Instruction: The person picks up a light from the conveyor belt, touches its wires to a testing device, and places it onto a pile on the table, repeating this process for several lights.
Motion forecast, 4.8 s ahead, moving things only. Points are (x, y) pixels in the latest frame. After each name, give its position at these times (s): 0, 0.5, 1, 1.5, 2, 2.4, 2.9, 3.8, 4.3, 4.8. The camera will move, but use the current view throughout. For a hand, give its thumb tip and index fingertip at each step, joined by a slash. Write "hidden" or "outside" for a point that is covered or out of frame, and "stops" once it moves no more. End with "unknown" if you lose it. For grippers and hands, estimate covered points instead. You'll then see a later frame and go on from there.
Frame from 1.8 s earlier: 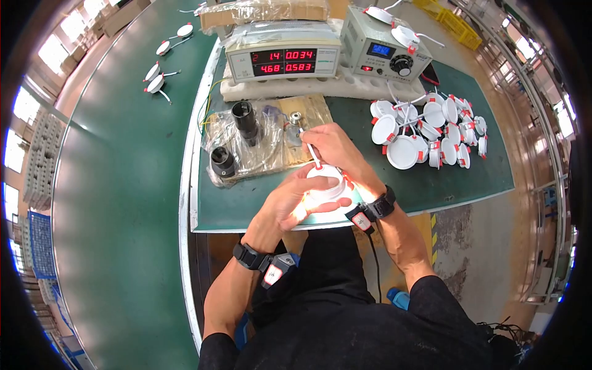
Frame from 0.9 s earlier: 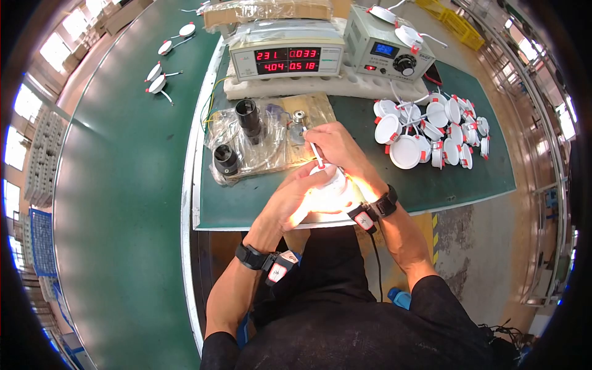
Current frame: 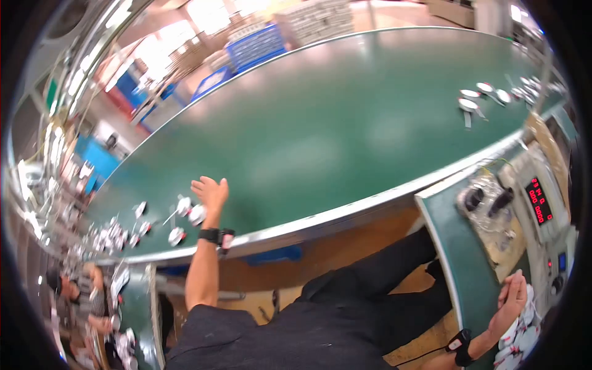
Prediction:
white round downlight with red clips: (468, 105) (468, 105) (447, 106) (406, 132) (432, 167) (449, 305) (468, 307) (470, 285) (487, 274) (486, 272)
left hand: (221, 182)/(199, 179) (436, 111)/(448, 97) (443, 114)/(445, 111) (389, 137)/(408, 136) (434, 171)/(441, 161) (438, 304)/(445, 294) (493, 246)/(487, 264) (473, 295)/(482, 283) (491, 281)/(494, 278) (493, 276)/(495, 276)
right hand: (518, 273)/(508, 281) (514, 318)/(501, 328) (513, 292)/(503, 296) (483, 313)/(474, 310) (493, 271)/(493, 265) (476, 273)/(464, 269) (483, 279)/(471, 280) (501, 264)/(489, 266) (508, 246)/(497, 259) (507, 246)/(497, 258)

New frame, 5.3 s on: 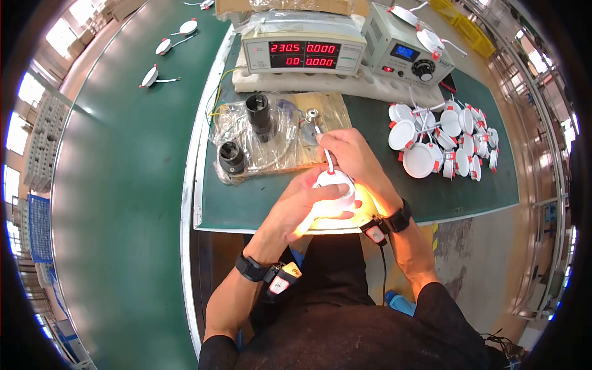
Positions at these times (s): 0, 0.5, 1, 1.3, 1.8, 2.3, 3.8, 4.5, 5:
white round downlight with red clips: (150, 77) (150, 77) (150, 77) (150, 77) (150, 77) (150, 77) (142, 72) (258, 307) outside
left hand: (346, 187)/(348, 177) (346, 189)/(347, 175) (344, 185)/(349, 175) (345, 184)/(350, 174) (349, 183)/(352, 176) (346, 186)/(350, 176) (144, 109)/(148, 82) (277, 281)/(278, 235) (259, 282)/(270, 261)
right hand: (323, 138)/(327, 157) (324, 141)/(326, 157) (326, 142)/(328, 157) (325, 143)/(327, 157) (325, 142)/(328, 157) (325, 141)/(327, 157) (403, 164)/(396, 184) (253, 245)/(240, 215) (305, 297)/(300, 286)

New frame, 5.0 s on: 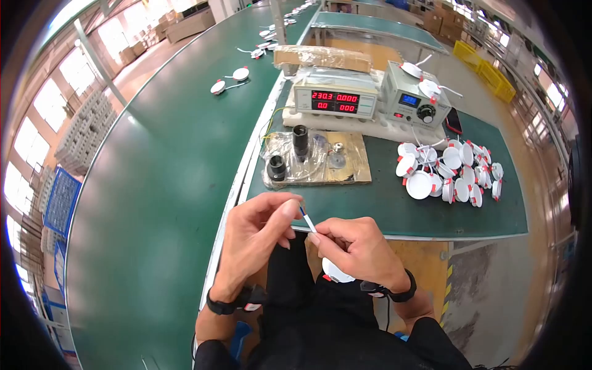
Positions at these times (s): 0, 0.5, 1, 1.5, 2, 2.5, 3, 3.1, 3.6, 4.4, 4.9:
white round downlight with red clips: (339, 267) (330, 255) (338, 243) (345, 198) (341, 187) (350, 191) (351, 193) (352, 194) (352, 194) (353, 195) (171, 330)
left hand: (292, 205)/(299, 201) (295, 200)/(303, 203) (336, 226)/(328, 201) (357, 201)/(359, 191) (356, 193)/(359, 185) (359, 190)/(362, 183) (362, 191)/(364, 185) (361, 192)/(364, 185) (359, 194)/(363, 186) (355, 184)/(362, 186) (161, 331)/(160, 329)
right hand: (317, 239)/(315, 235) (314, 230)/(311, 229) (338, 199)/(326, 206) (343, 161)/(343, 175) (338, 158)/(341, 172) (341, 161)/(343, 173) (339, 159)/(342, 174) (339, 160)/(341, 174) (343, 162)/(343, 175) (342, 162)/(343, 174) (346, 172)/(345, 185)

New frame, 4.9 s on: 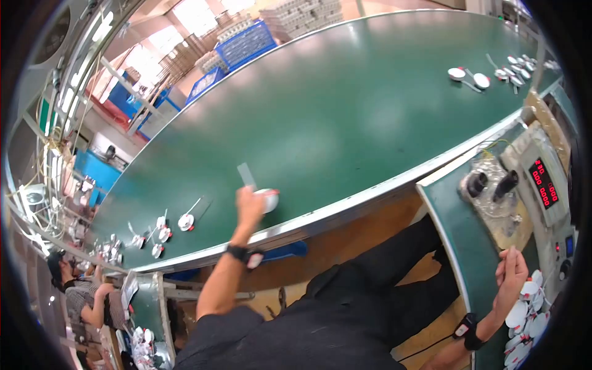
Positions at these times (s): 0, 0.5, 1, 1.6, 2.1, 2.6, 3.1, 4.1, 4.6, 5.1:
white round downlight with red clips: (456, 74) (456, 74) (460, 79) (461, 289) (469, 314) (467, 305) (459, 301) (493, 267) (495, 269) (499, 265)
left hand: (257, 193)/(258, 191) (420, 91)/(422, 74) (460, 83)/(460, 74) (456, 278)/(465, 275) (501, 246)/(491, 258) (489, 254)/(491, 255) (499, 244)/(499, 247) (500, 274)/(501, 269) (502, 273)/(504, 269) (504, 271)/(506, 268)
right hand: (513, 247)/(502, 255) (517, 315)/(508, 320) (524, 288)/(515, 291) (492, 249)/(481, 239) (482, 276)/(477, 272) (487, 266)/(483, 264) (491, 268)/(479, 265) (515, 232)/(504, 242) stops

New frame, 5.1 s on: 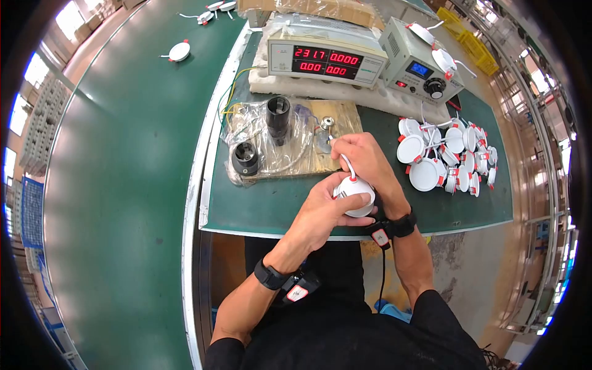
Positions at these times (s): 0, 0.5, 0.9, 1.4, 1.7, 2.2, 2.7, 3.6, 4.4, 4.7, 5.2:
white round downlight with red clips: (354, 196) (353, 195) (354, 195) (354, 195) (354, 196) (355, 195) (161, 313) hidden hidden hidden hidden
white round downlight with red clips: (179, 52) (179, 52) (179, 52) (179, 52) (179, 52) (179, 52) (179, 52) (179, 52) (239, 163) (287, 237) (355, 265)
left hand: (367, 197)/(366, 183) (368, 195)/(364, 179) (373, 196)/(368, 182) (368, 198)/(369, 181) (368, 197)/(369, 182) (362, 183)/(368, 181) (155, 305)/(153, 300) (174, 68)/(160, 52) unknown
right hand: (337, 147)/(339, 162) (338, 147)/(339, 162) (338, 146)/(339, 161) (339, 147)/(339, 161) (338, 145)/(339, 161) (339, 147)/(339, 161) (349, 158)/(345, 174) (434, 220)/(418, 226) unknown

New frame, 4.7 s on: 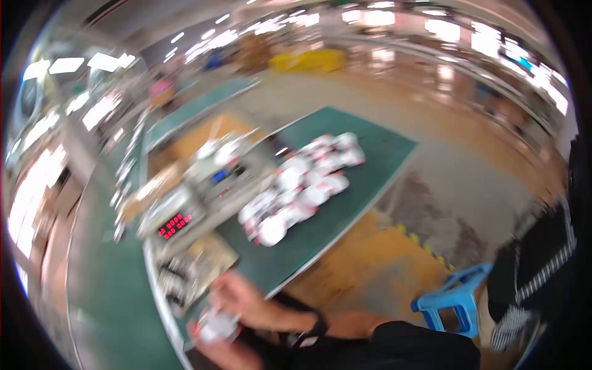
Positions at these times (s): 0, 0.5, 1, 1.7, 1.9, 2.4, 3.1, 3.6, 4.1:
white round downlight with red clips: (218, 327) (263, 315) (267, 325) (259, 297) (256, 288) (252, 284) stops
left hand: (224, 328)/(207, 319) (176, 317)/(178, 310) (178, 311)/(190, 309) (233, 301)/(229, 288) (226, 291)/(227, 280) (221, 285)/(225, 274) (219, 284)/(227, 275) (225, 283)/(229, 276) (225, 282)/(230, 276)
right hand: (213, 295)/(211, 284) (199, 303)/(202, 309) (194, 316)/(205, 323) (203, 270)/(211, 281) (202, 265)/(211, 275) stops

